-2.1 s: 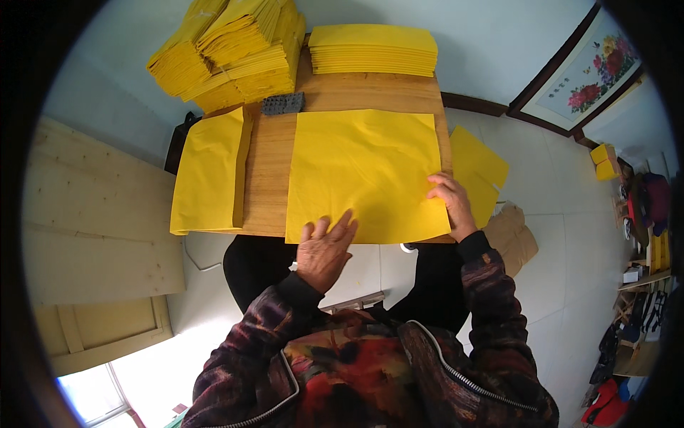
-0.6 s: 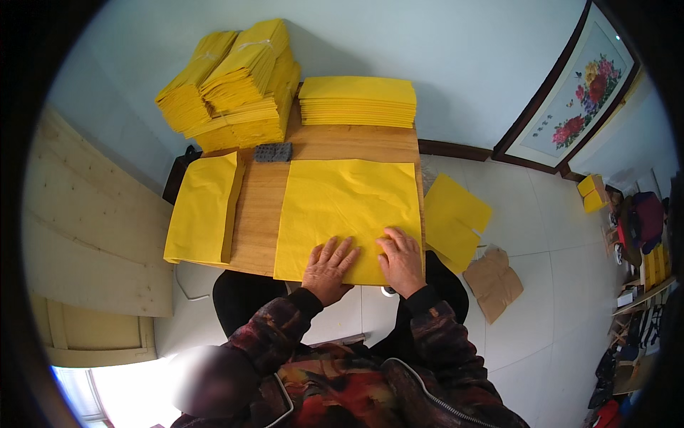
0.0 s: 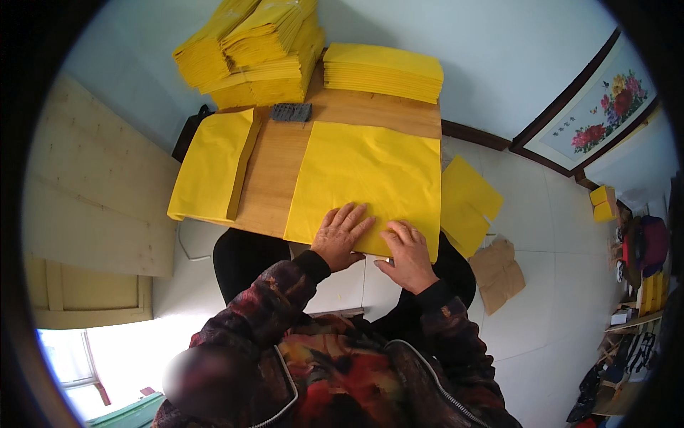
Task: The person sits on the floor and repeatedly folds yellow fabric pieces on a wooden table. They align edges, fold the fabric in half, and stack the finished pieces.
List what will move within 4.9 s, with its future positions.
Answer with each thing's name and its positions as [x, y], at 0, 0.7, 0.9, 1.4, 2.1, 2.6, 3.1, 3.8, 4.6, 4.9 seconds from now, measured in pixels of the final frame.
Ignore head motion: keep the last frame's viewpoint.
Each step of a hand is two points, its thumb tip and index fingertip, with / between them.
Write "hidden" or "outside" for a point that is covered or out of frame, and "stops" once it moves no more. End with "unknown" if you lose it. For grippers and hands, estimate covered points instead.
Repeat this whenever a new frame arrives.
yellow sheet: [369, 186] [366, 185] [367, 183] [366, 188] [371, 193] [367, 197] [368, 200] [358, 213] [356, 227] [344, 247]
left hand: [362, 256]/[373, 217] [349, 239]/[343, 229] [355, 249]/[349, 229] [355, 252]/[347, 230] [361, 248]/[349, 229] [351, 246]/[344, 229] [346, 246]/[344, 227] [340, 253]/[342, 232] [325, 263]/[334, 242] [321, 266]/[325, 248]
right hand: [383, 256]/[385, 232] [394, 239]/[392, 233] [392, 233]/[390, 228] [373, 245]/[381, 229] [370, 246]/[379, 233] [378, 248]/[383, 236] [382, 251]/[385, 237] [382, 257]/[384, 241] [379, 259]/[383, 244] [371, 266]/[375, 246]

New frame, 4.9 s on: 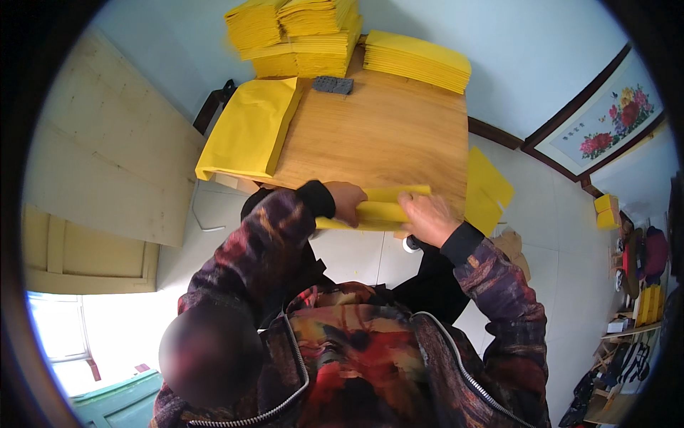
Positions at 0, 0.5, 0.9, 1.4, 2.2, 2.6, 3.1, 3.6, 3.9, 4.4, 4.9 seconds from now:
yellow sheet: [379, 210] [370, 220] [360, 226] [353, 231] [346, 206] [329, 204] [328, 196] [352, 188] [376, 172] [394, 160] [398, 154]
left hand: [356, 226]/[360, 211] [343, 231]/[353, 215] [332, 239]/[343, 221] [332, 247]/[339, 230] [343, 246]/[345, 240] [334, 226]/[351, 207] [338, 209]/[348, 196] [368, 208]/[372, 195] [392, 186]/[397, 177] [385, 234]/[389, 228] [382, 230]/[389, 205]
right hand: [403, 230]/[408, 211] [397, 233]/[403, 212] [387, 246]/[392, 223] [379, 257]/[384, 237] [377, 262]/[378, 244] [368, 267]/[364, 248] [355, 259]/[357, 226] [377, 220]/[382, 218] [406, 187]/[410, 189] [424, 133]/[423, 132] [429, 115]/[427, 115]

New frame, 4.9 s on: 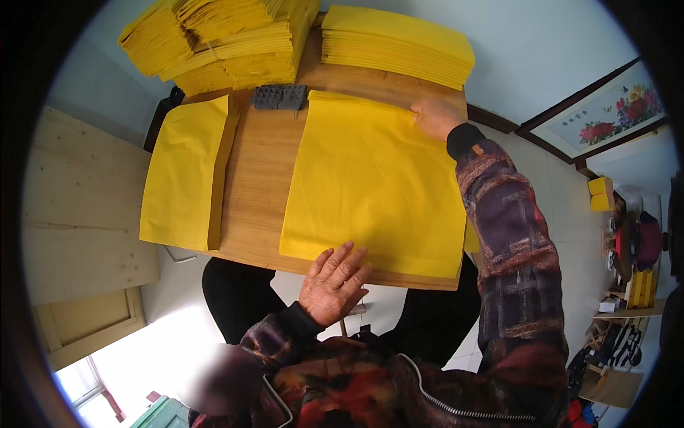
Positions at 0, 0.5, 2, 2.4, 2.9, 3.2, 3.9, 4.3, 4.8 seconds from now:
yellow sheet: [376, 184] [377, 182] [385, 179] [384, 178] [384, 188] [379, 191] [372, 196] [372, 199] [371, 202]
left hand: [362, 291]/[368, 266] [366, 292]/[374, 255] [356, 272]/[367, 241] [369, 278]/[370, 236] [331, 272]/[330, 228] [302, 260]/[310, 231] [284, 262]/[295, 237] [276, 274]/[287, 234] [275, 257]/[294, 233]
right hand: [415, 119]/[413, 116] [418, 120]/[418, 113] [390, 245]/[402, 218] [412, 251]/[432, 224] [403, 268]/[419, 241] [412, 283]/[429, 248] [429, 276]/[436, 244] [449, 282]/[445, 239] [446, 287]/[442, 244]

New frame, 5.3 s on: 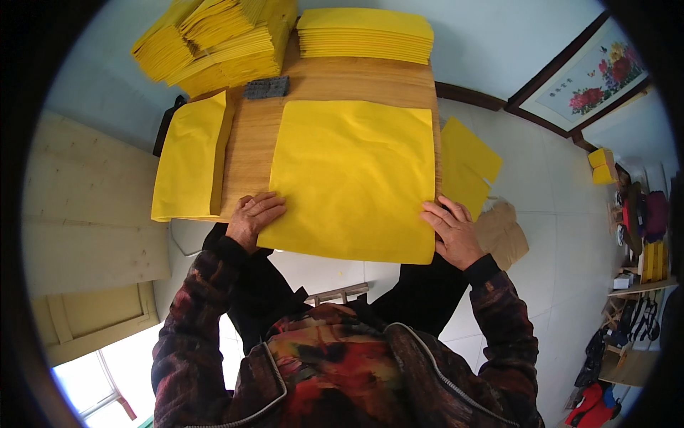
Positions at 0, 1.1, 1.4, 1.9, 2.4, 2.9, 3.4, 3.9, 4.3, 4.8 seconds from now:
yellow sheet: [351, 179] [353, 159] [352, 158] stops
left hand: [273, 235]/[283, 210] [274, 188]/[268, 194] [275, 188]/[269, 194] [274, 186]/[269, 189] [275, 186]/[269, 189] [274, 187]/[268, 188] [273, 187]/[264, 179] [275, 185]/[271, 184] [351, 227]/[355, 194] [369, 244]/[374, 199]
right hand: [430, 237]/[424, 215] [430, 200]/[436, 209] [430, 201]/[436, 209] [429, 198]/[437, 205] [426, 197]/[439, 186] [416, 196]/[430, 179] [409, 200]/[434, 179] [409, 199]/[421, 179] stops

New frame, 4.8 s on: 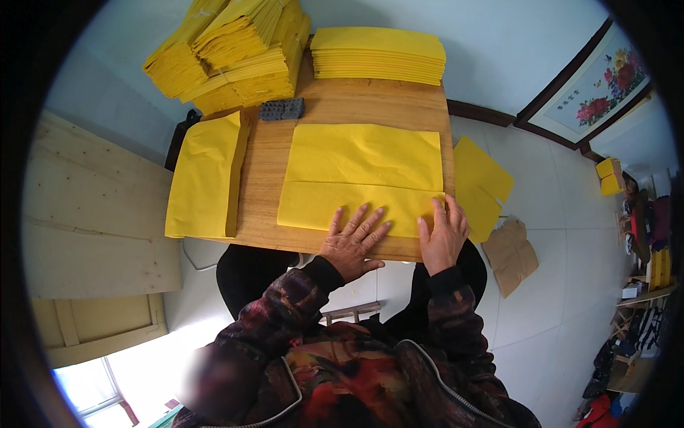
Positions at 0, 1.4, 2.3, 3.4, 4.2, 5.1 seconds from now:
yellow sheet: [363, 179] [366, 178] [366, 175] [363, 185] [362, 209] [365, 207]
left hand: [383, 266]/[389, 223] [326, 236]/[316, 198] [342, 236]/[327, 198] [301, 244]/[303, 230] [361, 296]/[366, 283] [350, 213]/[343, 179]
right hand: [418, 223]/[431, 203] [327, 263]/[344, 217] [382, 245]/[401, 205] [362, 283]/[363, 257] [424, 223]/[422, 224] [374, 202]/[386, 169]

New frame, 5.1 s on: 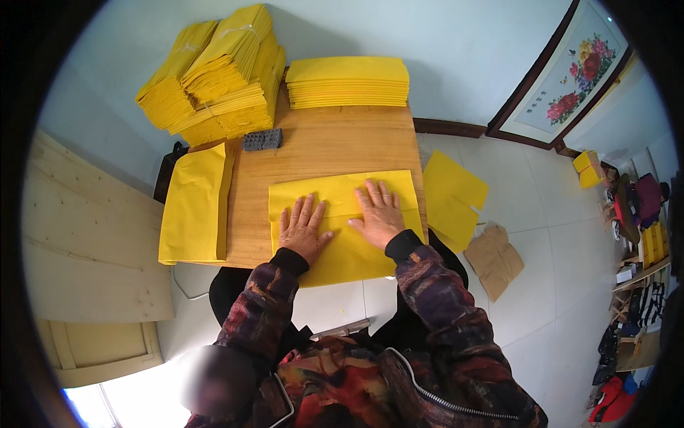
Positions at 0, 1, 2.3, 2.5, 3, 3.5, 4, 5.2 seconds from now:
left hand: [331, 233]/[321, 202] [282, 274]/[289, 259] [273, 230]/[269, 231] [273, 229]/[266, 232] [272, 230]/[268, 232] [273, 228]/[267, 230] [276, 228]/[268, 228] [278, 228]/[267, 219]
right hand: [351, 221]/[360, 189] [414, 273]/[405, 251] [414, 226]/[425, 234] [413, 224]/[423, 232] [413, 219]/[423, 226] [412, 217]/[422, 223] [411, 216]/[420, 223] [410, 214]/[403, 204]

